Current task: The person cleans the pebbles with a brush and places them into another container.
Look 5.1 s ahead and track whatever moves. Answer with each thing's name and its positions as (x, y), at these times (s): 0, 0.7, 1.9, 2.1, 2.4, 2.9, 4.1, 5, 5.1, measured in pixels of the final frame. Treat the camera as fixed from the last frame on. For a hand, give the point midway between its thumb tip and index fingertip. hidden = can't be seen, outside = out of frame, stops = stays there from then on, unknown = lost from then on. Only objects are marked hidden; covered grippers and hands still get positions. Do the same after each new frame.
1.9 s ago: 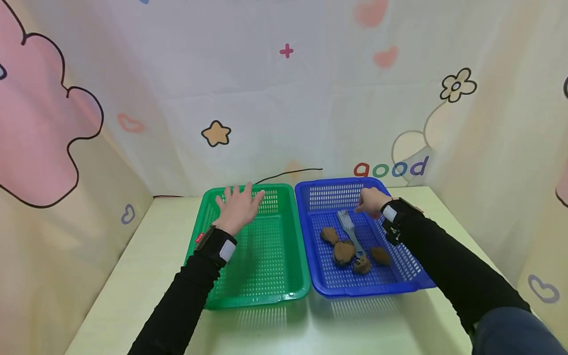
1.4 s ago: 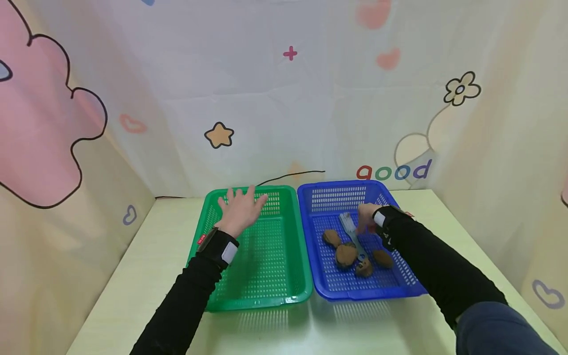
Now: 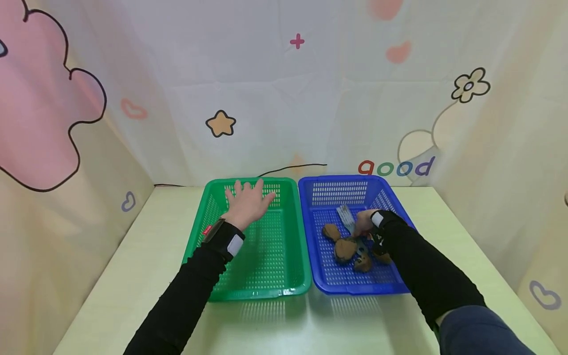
gray-blue cleaning brush: (352, 226) (362, 200) (378, 192) (379, 194) (381, 195) (384, 197) (389, 188) (366, 194) (367, 195)
dark mottled muddy pebble: (363, 263) (363, 263) (363, 263) (367, 267) hidden hidden (376, 231) (339, 189) (337, 189)
left hand: (273, 186) (298, 192) (371, 249) (374, 254) (377, 258) (384, 254) (379, 231) (356, 196) (354, 197)
right hand: (356, 231) (365, 201) (384, 195) (386, 196) (387, 196) (390, 198) (390, 189) (369, 196) (367, 196)

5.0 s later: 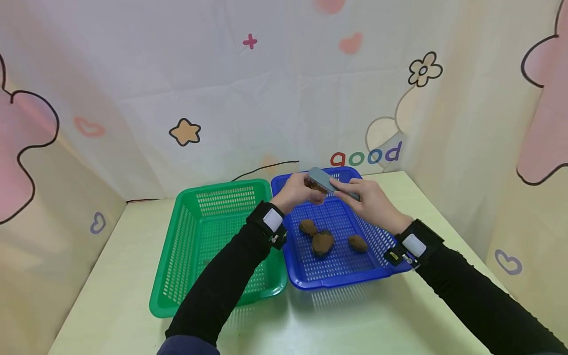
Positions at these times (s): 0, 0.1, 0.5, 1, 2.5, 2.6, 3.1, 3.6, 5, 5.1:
left hand: (326, 189) (323, 191) (321, 193) (319, 193) (316, 187) (318, 187) (314, 190) (317, 191) (318, 185) (317, 182)

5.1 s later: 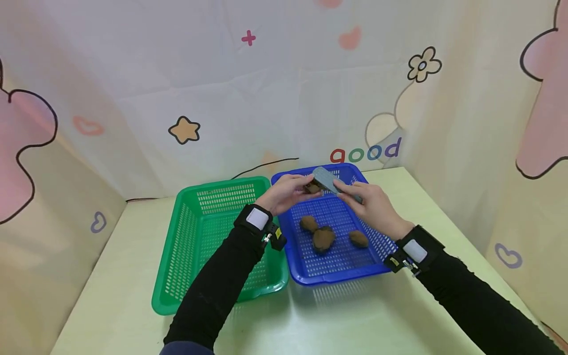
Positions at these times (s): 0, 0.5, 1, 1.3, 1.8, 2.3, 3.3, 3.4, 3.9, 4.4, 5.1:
gray-blue cleaning brush: (336, 185) (336, 186) (327, 191) (333, 183) (341, 192) stops
dark mottled muddy pebble: (312, 186) (310, 185) (305, 186) (310, 185) (296, 178) (288, 171) (274, 176) (274, 176) (270, 179) (265, 181) (260, 187)
left hand: (318, 179) (313, 176) (310, 174) (312, 175) (299, 172) (290, 167) (281, 173) (282, 175) (278, 178) (272, 180) (268, 184)

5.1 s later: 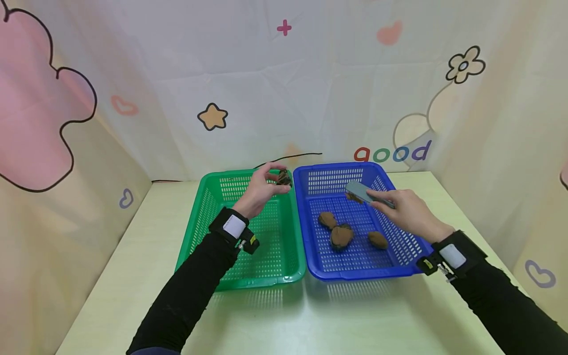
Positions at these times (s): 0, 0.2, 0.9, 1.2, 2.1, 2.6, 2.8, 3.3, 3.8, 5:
dark mottled muddy pebble: (283, 179) (281, 179) (278, 186) (278, 189) (277, 194) (276, 198) (275, 199) (274, 203) (274, 208) (274, 218)
left hand: (291, 178) (290, 178) (286, 186) (286, 188) (285, 194) (284, 198) (283, 199) (282, 202) (282, 206) (281, 216)

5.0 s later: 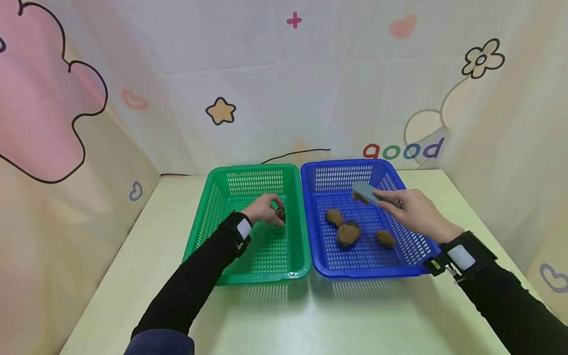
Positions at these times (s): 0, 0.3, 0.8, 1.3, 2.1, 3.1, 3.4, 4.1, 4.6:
gray-blue cleaning brush: (375, 194) (375, 195) (376, 196) (376, 196) (375, 190) (365, 188) stops
dark mottled muddy pebble: (280, 214) (280, 216) (280, 221) (279, 224) (272, 230) hidden hidden hidden hidden
small brown clump of mud: (359, 197) (359, 197) (359, 198) (359, 198) (357, 190) (344, 184) (343, 191) (337, 193) (335, 194)
left hand: (288, 212) (287, 215) (287, 219) (286, 223) (285, 214) (351, 179) (348, 182) stops

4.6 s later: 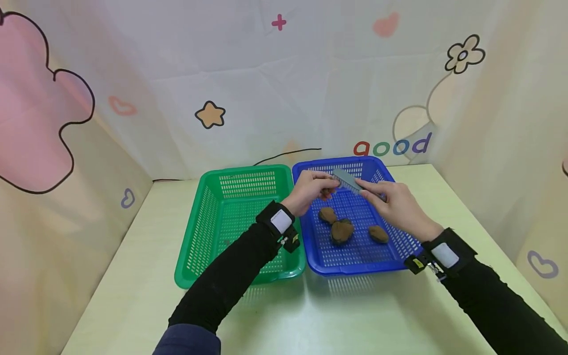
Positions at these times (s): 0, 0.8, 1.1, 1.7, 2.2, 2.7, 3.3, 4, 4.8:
gray-blue cleaning brush: (357, 185) (377, 177) (382, 177) (397, 177) (401, 178) (404, 180) (401, 178) (375, 185) (373, 185)
oval brown muddy pebble: (378, 234) (378, 234) (378, 234) (378, 234) (378, 234) (374, 217) (369, 194) (350, 181) (352, 182)
small brown clump of mud: (327, 192) (342, 201) (352, 201) hidden hidden hidden (363, 217) stops
left hand: (339, 182) (345, 203) (352, 202) (370, 223) (386, 232) (385, 230) (372, 199) (359, 181) (355, 181)
right hand: (358, 188) (376, 179) (380, 180) (396, 180) (402, 180) (403, 183) (399, 181) (376, 188) (373, 187)

